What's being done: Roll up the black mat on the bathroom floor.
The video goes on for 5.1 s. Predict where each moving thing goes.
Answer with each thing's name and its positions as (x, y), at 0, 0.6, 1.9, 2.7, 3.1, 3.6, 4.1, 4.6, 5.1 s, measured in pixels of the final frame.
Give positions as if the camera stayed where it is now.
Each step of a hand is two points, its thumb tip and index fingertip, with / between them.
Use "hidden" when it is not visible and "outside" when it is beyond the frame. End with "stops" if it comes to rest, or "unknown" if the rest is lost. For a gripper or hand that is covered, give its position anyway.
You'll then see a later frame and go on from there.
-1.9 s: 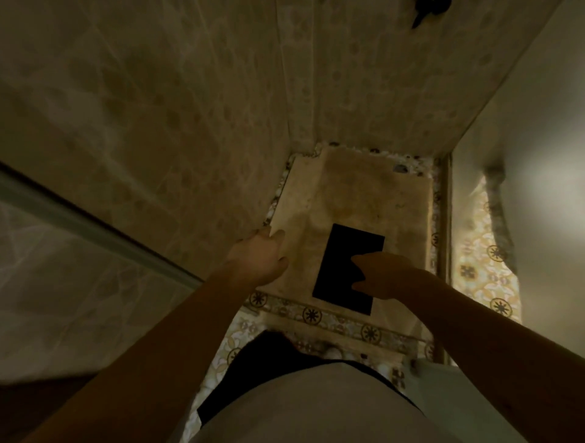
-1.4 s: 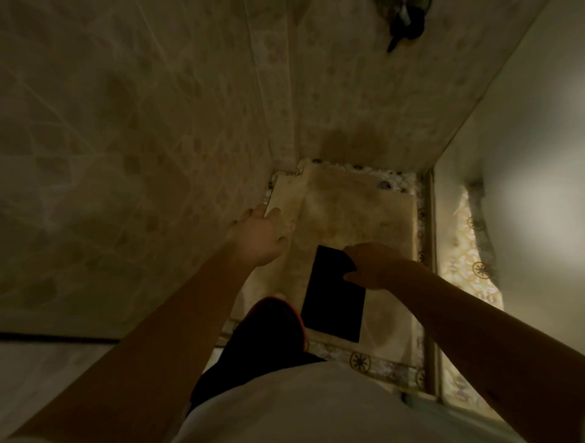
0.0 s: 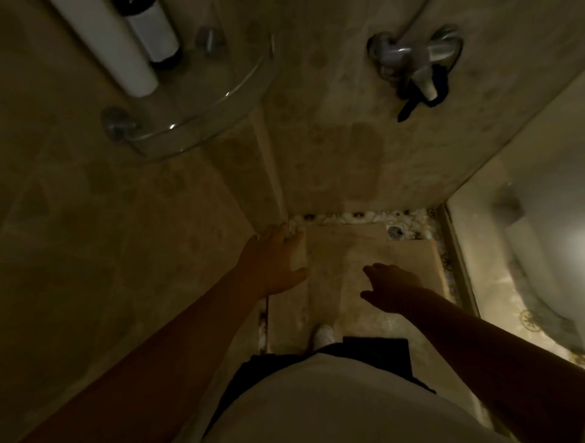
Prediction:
black rubber mat: (378, 356) (378, 356) (378, 356) (378, 356) (378, 356) (378, 356) (378, 356) (378, 395) (378, 399)
left hand: (309, 268)/(298, 228) (398, 214)/(412, 188) (569, 332)/outside (510, 330)/(524, 380) (476, 327)/(492, 372) (426, 343)/(432, 375) (398, 335)/(396, 358) (394, 343)/(392, 351) (397, 346)/(389, 354)
right hand: (358, 294)/(364, 268) (403, 264)/(422, 257) (497, 360)/(495, 379) (432, 328)/(421, 339) (405, 329)/(395, 340) (385, 340)/(374, 359) (361, 337)/(363, 357) (356, 340)/(361, 351) (353, 343)/(363, 351)

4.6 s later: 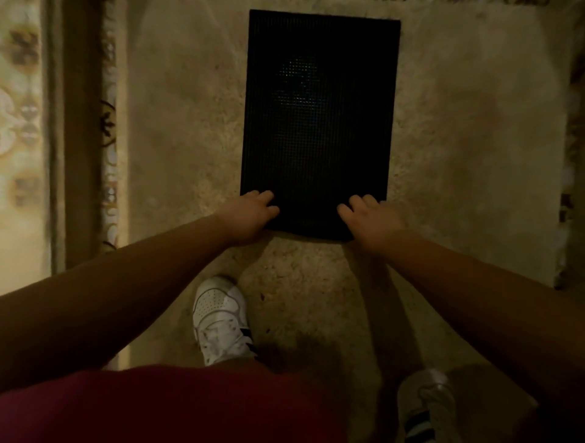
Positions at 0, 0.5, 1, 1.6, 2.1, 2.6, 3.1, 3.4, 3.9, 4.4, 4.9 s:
left hand: (267, 229)/(275, 210) (261, 223)/(281, 206) (268, 225)/(293, 206) (275, 219)/(287, 195) (272, 218)/(288, 207) (272, 215)/(292, 200) (272, 218)/(292, 208) (268, 219)/(287, 196) (270, 219)/(287, 197) (270, 212)/(284, 185) (276, 204)/(283, 190)
right hand: (354, 236)/(344, 213) (361, 230)/(338, 213) (352, 228)/(348, 219) (362, 226)/(351, 207) (360, 235)/(347, 216) (356, 224)/(342, 212) (354, 220)/(342, 210) (354, 215)/(347, 208) (361, 217)/(354, 206) (364, 212)/(353, 187) (360, 212)/(354, 202)

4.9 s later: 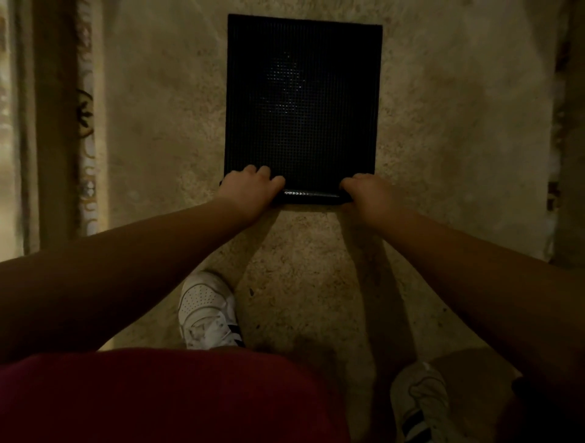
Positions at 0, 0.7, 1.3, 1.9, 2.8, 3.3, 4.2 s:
black rubber mat: (302, 112) (305, 120) (306, 118) (306, 115) (304, 136) (304, 134) (304, 129)
left hand: (264, 196)/(271, 181) (263, 192)/(269, 185) (263, 195)/(276, 179) (261, 194)/(275, 163) (275, 199)/(274, 182) (274, 193)/(288, 172) (278, 180)/(282, 163)
right hand: (350, 202)/(344, 193) (349, 209)/(342, 199) (346, 213)/(345, 180) (354, 194)/(347, 184) (345, 208)/(342, 191) (342, 200)/(337, 183) (337, 185)/(339, 166)

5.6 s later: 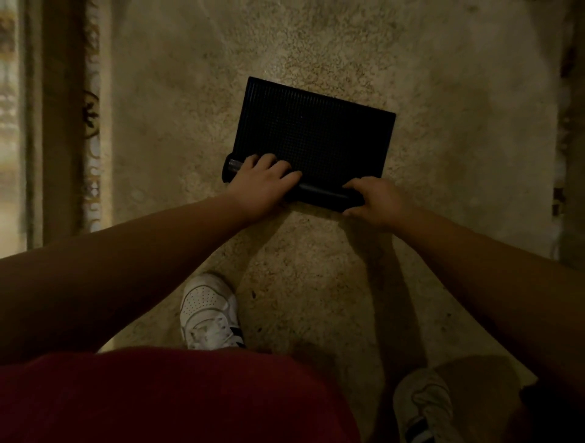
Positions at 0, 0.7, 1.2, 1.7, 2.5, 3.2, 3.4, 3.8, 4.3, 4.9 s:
black rubber mat: (313, 151) (307, 166) (308, 160) (308, 160) (305, 184) (308, 178) (309, 178) (307, 186) (308, 181) (306, 168)
left hand: (282, 202)/(295, 173) (287, 200)/(292, 173) (284, 186)/(285, 164) (282, 204)/(284, 160) (284, 210)/(284, 171) (285, 192)/(290, 163) (287, 194)/(296, 154) (289, 214)/(292, 162) (287, 196)/(293, 154) (260, 179)/(258, 144)
right hand: (344, 212)/(344, 187) (338, 213)/(343, 191) (335, 219)/(341, 177) (339, 201)/(341, 172) (333, 224)/(337, 188) (331, 221)/(352, 178) (341, 211)/(350, 175) (344, 220)/(339, 188) (335, 211)/(352, 171) (346, 198)/(350, 162)

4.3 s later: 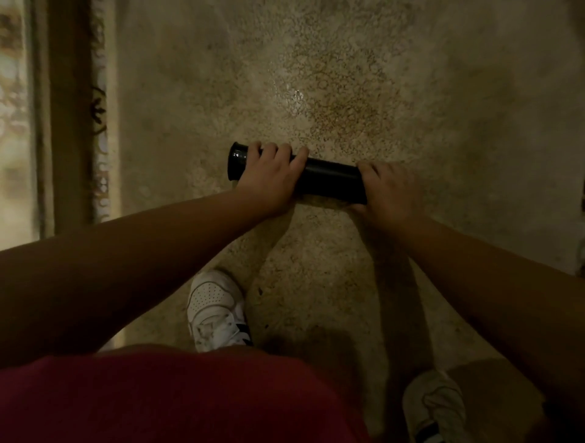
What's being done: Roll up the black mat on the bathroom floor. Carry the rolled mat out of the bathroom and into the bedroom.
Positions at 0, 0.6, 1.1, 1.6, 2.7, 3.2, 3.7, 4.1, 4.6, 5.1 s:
black rubber mat: (315, 176) (314, 163) (319, 156) (316, 155) (295, 131) (294, 109) hidden hidden hidden hidden
left hand: (294, 192)/(300, 147) (266, 174)/(264, 138) (266, 177)/(262, 137) (256, 173)/(258, 137) (219, 132)/(213, 105) (202, 114)/(205, 91) unknown
right hand: (343, 207)/(362, 165) (355, 194)/(359, 155) (374, 177)/(377, 141) (375, 179)/(379, 146) (370, 127)/(371, 112) (385, 107)/(379, 90) unknown

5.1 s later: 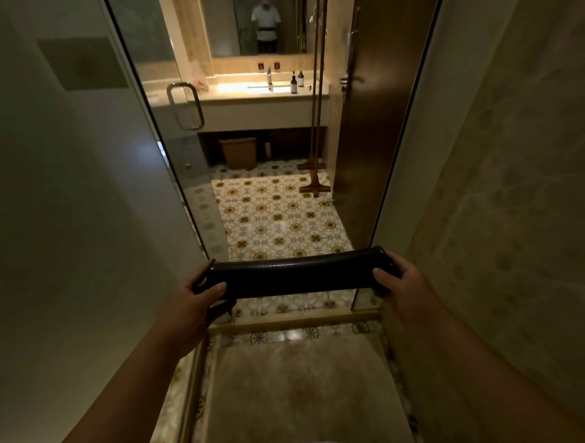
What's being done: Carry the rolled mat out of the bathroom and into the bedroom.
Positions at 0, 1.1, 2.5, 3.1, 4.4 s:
black rubber mat: (298, 275) (276, 204) (281, 153) (269, 139) (264, 114)
left hand: (224, 290)/(219, 260) (222, 207)/(217, 194) (249, 158)/(246, 150) (242, 141)/(240, 134) (243, 116)/(240, 113)
right hand: (371, 271)/(373, 252) (326, 203)/(330, 193) (311, 151)/(312, 145) (296, 136)/(297, 134) (284, 112)/(283, 109)

